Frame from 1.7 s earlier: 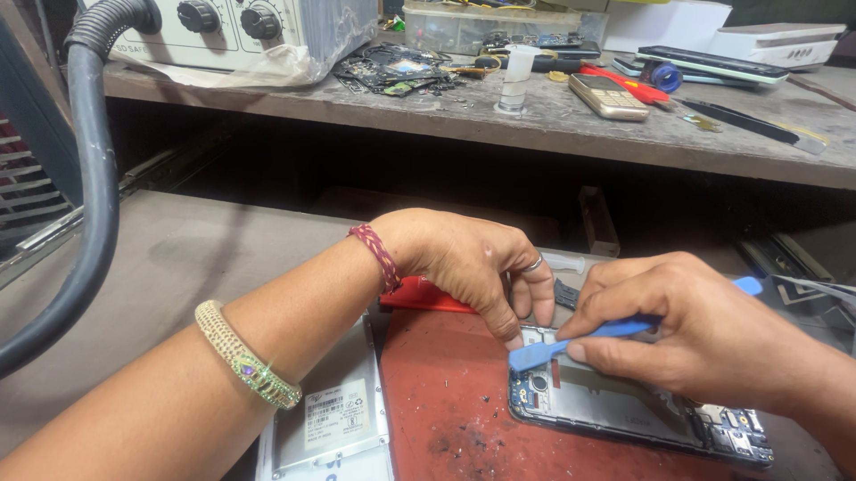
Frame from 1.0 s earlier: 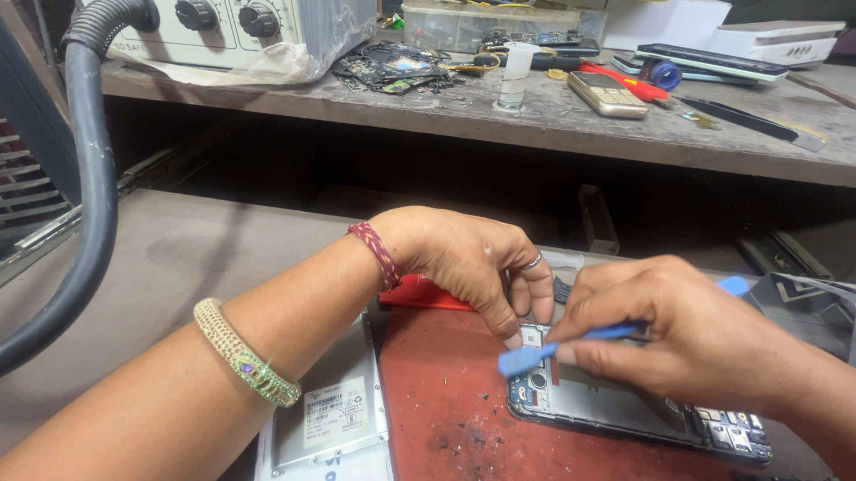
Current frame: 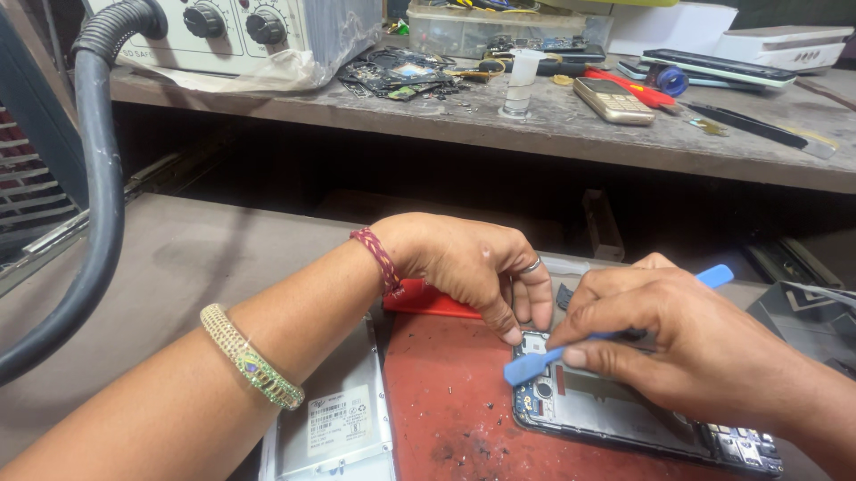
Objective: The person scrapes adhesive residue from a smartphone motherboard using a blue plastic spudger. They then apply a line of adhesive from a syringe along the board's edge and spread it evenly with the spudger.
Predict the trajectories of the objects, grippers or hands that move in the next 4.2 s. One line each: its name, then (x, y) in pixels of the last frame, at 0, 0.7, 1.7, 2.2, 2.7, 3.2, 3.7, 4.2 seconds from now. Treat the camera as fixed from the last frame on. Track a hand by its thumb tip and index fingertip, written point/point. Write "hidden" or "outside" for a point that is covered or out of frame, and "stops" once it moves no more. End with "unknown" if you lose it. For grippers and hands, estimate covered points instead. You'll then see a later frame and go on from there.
blue plastic spudger: (605, 335) (616, 320) (626, 324) (617, 319) (617, 325) (618, 313) (613, 315) (609, 313)
left hand: (513, 344)/(536, 333) (511, 346)/(536, 336) (510, 343)/(539, 336) (510, 340)/(538, 337) (511, 333)/(538, 332) (503, 325)/(536, 331) stops
right hand: (567, 364)/(551, 354) (576, 347)/(563, 341) (578, 346)/(559, 335) (573, 338)/(563, 336) (575, 346)/(560, 340) (573, 333)/(554, 324) (572, 331)/(550, 324) (567, 332)/(547, 324)

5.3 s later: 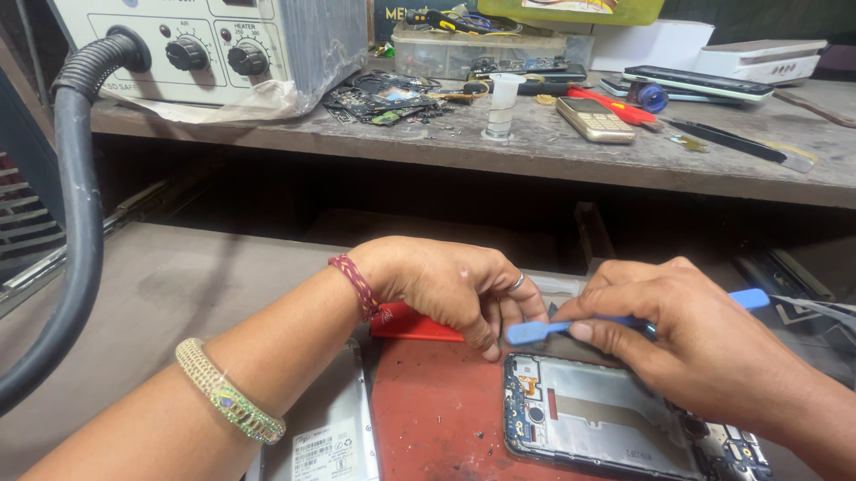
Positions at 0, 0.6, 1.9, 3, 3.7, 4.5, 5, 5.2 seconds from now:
blue plastic spudger: (626, 321) (626, 321) (627, 340) (624, 339) (627, 339) (640, 357) (629, 354) (627, 358)
left hand: (488, 358)/(542, 342) (505, 362)/(542, 348) (498, 362)/(526, 349) (506, 363)/(533, 358) (500, 361)/(527, 355) stops
right hand: (575, 336)/(552, 324) (580, 334)/(557, 322) (580, 363)/(558, 356) (573, 359)/(550, 346) (574, 358)/(557, 350) (585, 377)/(562, 366) (571, 370)/(541, 354) (569, 375)/(543, 361)

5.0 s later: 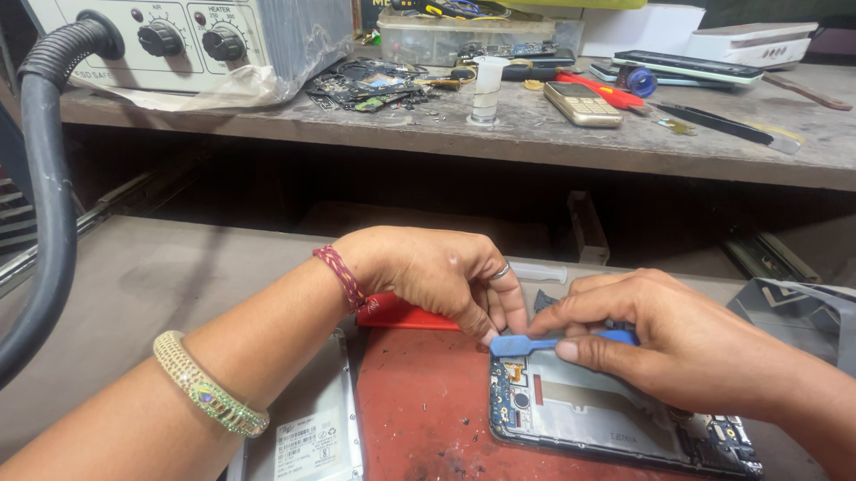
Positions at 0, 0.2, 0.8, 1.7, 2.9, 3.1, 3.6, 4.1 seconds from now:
blue plastic spudger: (614, 338) (612, 342) (610, 359) (608, 330) (602, 323) (634, 310) (656, 315) (645, 326)
left hand: (488, 350)/(515, 341) (484, 347)/(511, 338) (485, 346)/(514, 336) (486, 348)/(511, 339) (486, 355)/(530, 310) (485, 354)/(533, 309) (484, 354)/(529, 314) (484, 353)/(527, 316)
right hand: (557, 355)/(528, 340) (555, 361)/(530, 347) (547, 385)/(505, 361) (562, 360)/(528, 343) (543, 340)/(518, 325) (579, 329)/(546, 315) (594, 333)/(564, 325) (571, 348)/(541, 334)

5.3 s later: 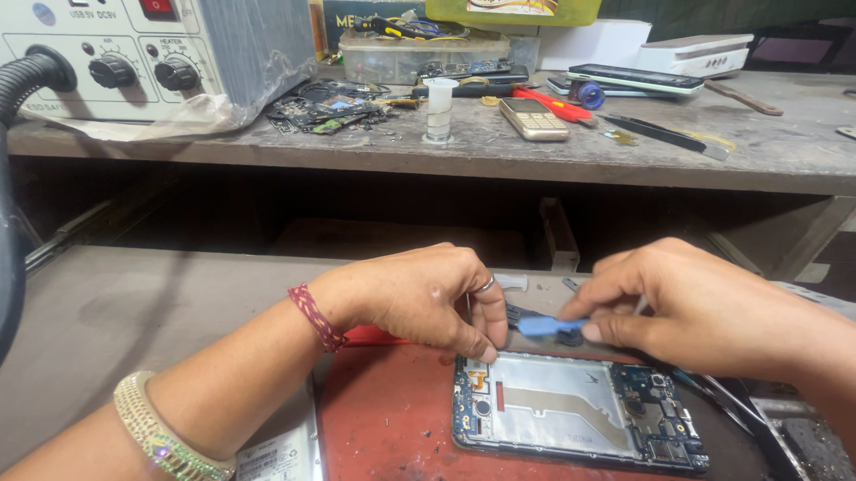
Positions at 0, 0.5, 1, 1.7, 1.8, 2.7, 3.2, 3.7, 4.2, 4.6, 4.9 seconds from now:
blue plastic spudger: (588, 323) (624, 299) (622, 298) (565, 335) (604, 321) (617, 349) (631, 349) (643, 350) (650, 345) (698, 346) (650, 347)
opened smartphone with exposed board: (572, 409) (571, 407) (564, 404) (545, 409) (547, 412) (542, 408) stops
left hand: (481, 361)/(486, 350) (493, 353)/(494, 346) (486, 357)/(488, 345) (473, 369)/(473, 353) (472, 369)/(472, 351) (487, 364)/(488, 353) (494, 363)/(489, 348) (503, 364)/(502, 350) (510, 361)/(510, 344) stops
right hand: (586, 336)/(559, 319) (577, 315)/(560, 299) (566, 321)/(558, 310) (561, 348)/(547, 333) (561, 344)/(542, 329) (582, 363)/(535, 334) (597, 366)/(554, 339) (610, 368)/(571, 340) (612, 359)/(567, 334) (674, 364)/(621, 336) (654, 369)/(617, 336)

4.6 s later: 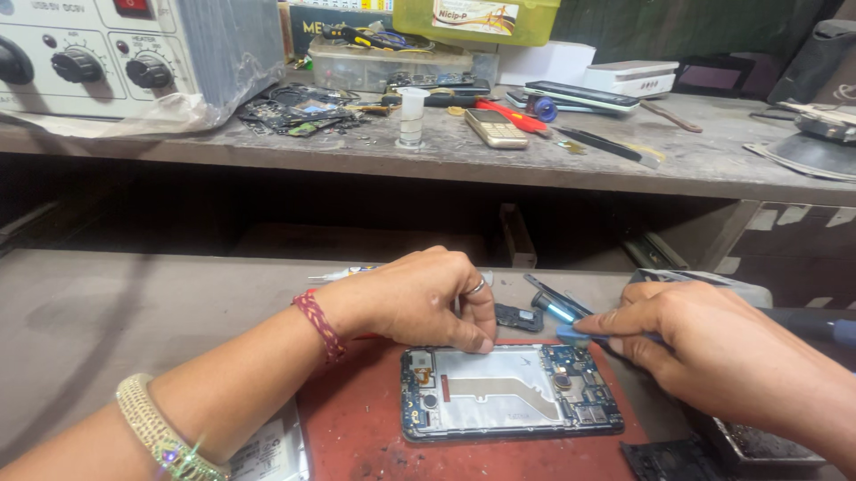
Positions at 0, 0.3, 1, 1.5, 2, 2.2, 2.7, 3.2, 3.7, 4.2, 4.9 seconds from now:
blue plastic spudger: (642, 335) (602, 338) (612, 346) (546, 342) (626, 338) (618, 345) (542, 350) (559, 376) (559, 382) (595, 382) (594, 361)
left hand: (480, 352)/(484, 342) (479, 354)/(484, 342) (453, 355)/(468, 344) (437, 351)/(463, 345) (430, 351)/(461, 346) (434, 352)/(460, 345) (432, 354)/(466, 345) (433, 348)/(464, 341) (438, 362)/(465, 346) stops
right hand: (622, 352)/(578, 330) (606, 357)/(574, 329) (570, 369)/(532, 347) (507, 364)/(477, 345) (598, 366)/(555, 345) (589, 365)/(549, 343) (500, 364)/(468, 339) (508, 400)/(480, 384) (517, 407)/(477, 388) (547, 410)/(507, 398) (554, 383)/(519, 362)

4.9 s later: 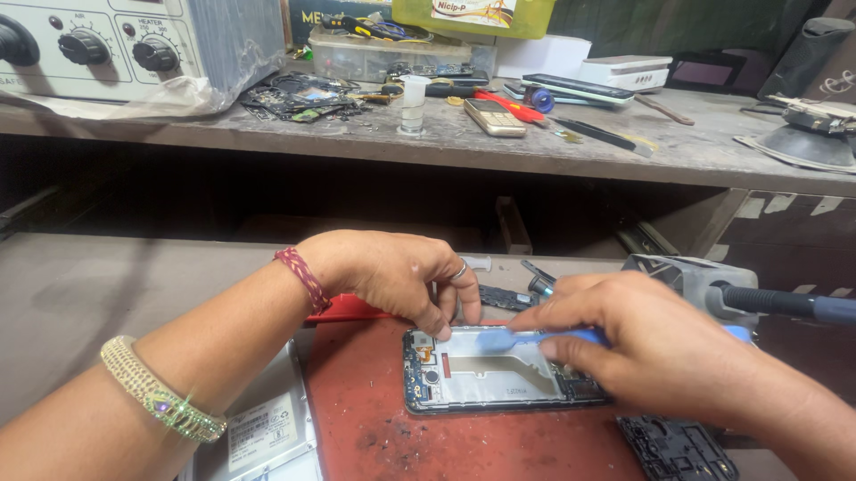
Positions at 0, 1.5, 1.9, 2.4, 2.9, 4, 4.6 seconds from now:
blue plastic spudger: (586, 337) (548, 320) (540, 345) (534, 320) (531, 336) (537, 306) (534, 307)
left hand: (439, 342)/(467, 325) (443, 333)/(468, 325) (437, 333)/(469, 323) (434, 332)/(466, 323) (437, 332)/(467, 322) (425, 328)/(469, 326) (422, 325)/(469, 324)
right hand: (547, 357)/(515, 339) (508, 345)/(483, 332) (500, 382)/(460, 368) (501, 352)/(477, 333) (497, 371)/(467, 359) (495, 329)/(470, 315) (505, 332)/(482, 316)

